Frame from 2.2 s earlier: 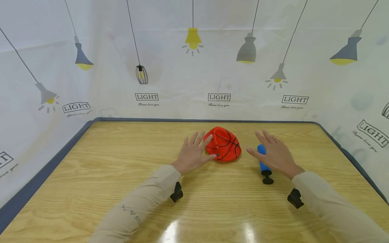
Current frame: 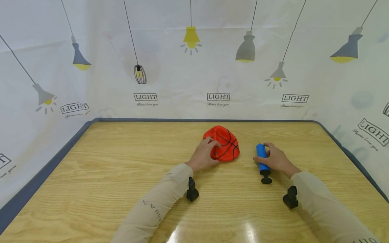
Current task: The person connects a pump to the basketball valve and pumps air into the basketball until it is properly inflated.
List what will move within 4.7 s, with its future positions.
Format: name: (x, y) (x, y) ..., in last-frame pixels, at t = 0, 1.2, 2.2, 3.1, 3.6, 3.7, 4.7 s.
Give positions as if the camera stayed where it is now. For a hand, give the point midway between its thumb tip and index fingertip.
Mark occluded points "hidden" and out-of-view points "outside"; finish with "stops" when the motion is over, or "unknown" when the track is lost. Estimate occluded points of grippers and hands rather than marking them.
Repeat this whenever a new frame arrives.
left hand: (220, 154) (220, 148) (221, 143) (218, 137) (219, 139) stops

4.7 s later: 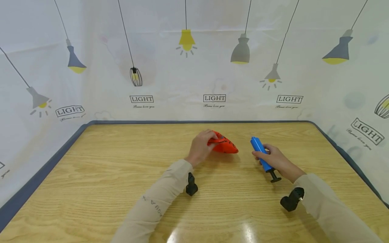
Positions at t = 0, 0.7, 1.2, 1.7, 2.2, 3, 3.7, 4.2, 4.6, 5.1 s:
deflated red basketball: (222, 143) (218, 143) (215, 146) (216, 140) (211, 137) (205, 138) stops
blue hand pump: (262, 155) (260, 156) (258, 156) (255, 157) (251, 161) (246, 169) (246, 172) (246, 175) (244, 175) (242, 173)
right hand: (253, 147) (251, 148) (249, 149) (244, 151) (239, 153) (233, 165) (232, 168) (231, 169) (227, 168) (226, 167)

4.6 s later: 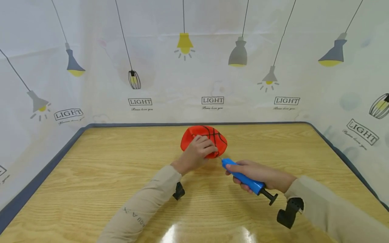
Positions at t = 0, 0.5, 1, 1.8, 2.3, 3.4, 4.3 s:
deflated red basketball: (204, 140) (203, 139) (201, 138) (200, 134) (200, 132) (200, 138) (198, 136)
blue hand pump: (243, 176) (241, 175) (239, 168) (234, 167) (237, 166) (240, 165) (236, 165)
left hand: (213, 150) (213, 148) (213, 147) (213, 145) stops
right hand: (226, 170) (225, 169) (225, 164) (220, 162) (222, 161) (224, 161) (221, 160)

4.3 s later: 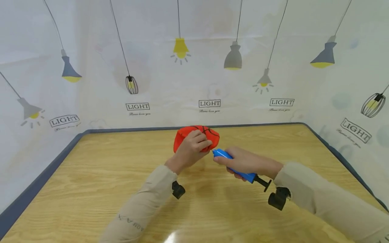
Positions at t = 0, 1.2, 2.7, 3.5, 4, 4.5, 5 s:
blue hand pump: (234, 165) (238, 166) (233, 164) (224, 162) (224, 160) (225, 161) (232, 164)
right hand: (219, 161) (223, 162) (219, 161) (210, 159) (209, 157) (211, 159) (214, 160)

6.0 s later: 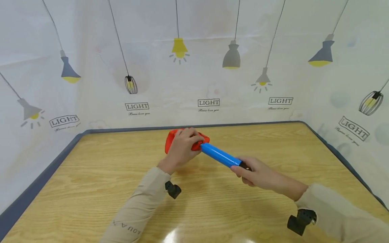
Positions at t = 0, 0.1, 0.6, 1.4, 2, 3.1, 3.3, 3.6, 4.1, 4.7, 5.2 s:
deflated red basketball: (185, 140) (185, 141) (179, 142) (172, 148) (166, 148) (173, 146) (176, 145) (166, 144) (169, 141) (170, 140) (163, 143)
blue hand pump: (221, 157) (220, 155) (215, 152) (208, 156) (198, 154) (206, 153) (208, 153) (197, 148) (202, 150) (199, 153) (194, 147)
left hand: (203, 144) (204, 144) (223, 147) (212, 154) (204, 152) (210, 150) (211, 150) (204, 146) (207, 147) (205, 150) (201, 145)
right hand: (232, 168) (232, 167) (225, 160) (217, 163) (223, 165) (229, 168) (233, 171) (249, 179) (227, 170) (220, 171) (236, 172)

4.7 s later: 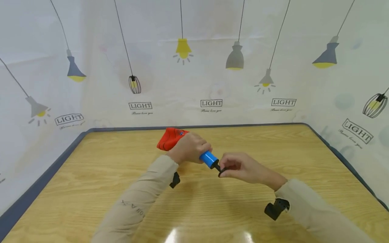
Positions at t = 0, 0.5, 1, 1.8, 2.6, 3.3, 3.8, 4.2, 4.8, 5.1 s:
deflated red basketball: (173, 140) (166, 142) (167, 144) (162, 143) (163, 143) (164, 143) (168, 145) (167, 142) (161, 138) (168, 140)
blue hand pump: (201, 153) (197, 146) (193, 148) (188, 146) (191, 147) (192, 149) (194, 151) (195, 153) (191, 146) (192, 147)
left hand: (207, 150) (203, 145) (201, 145) (197, 145) (200, 147) (200, 148) (201, 150) (199, 150) (197, 144) (201, 146)
right hand: (222, 171) (238, 172) (235, 172) (237, 174) (239, 176) (239, 179) (227, 174) (217, 172) (234, 172) (215, 160)

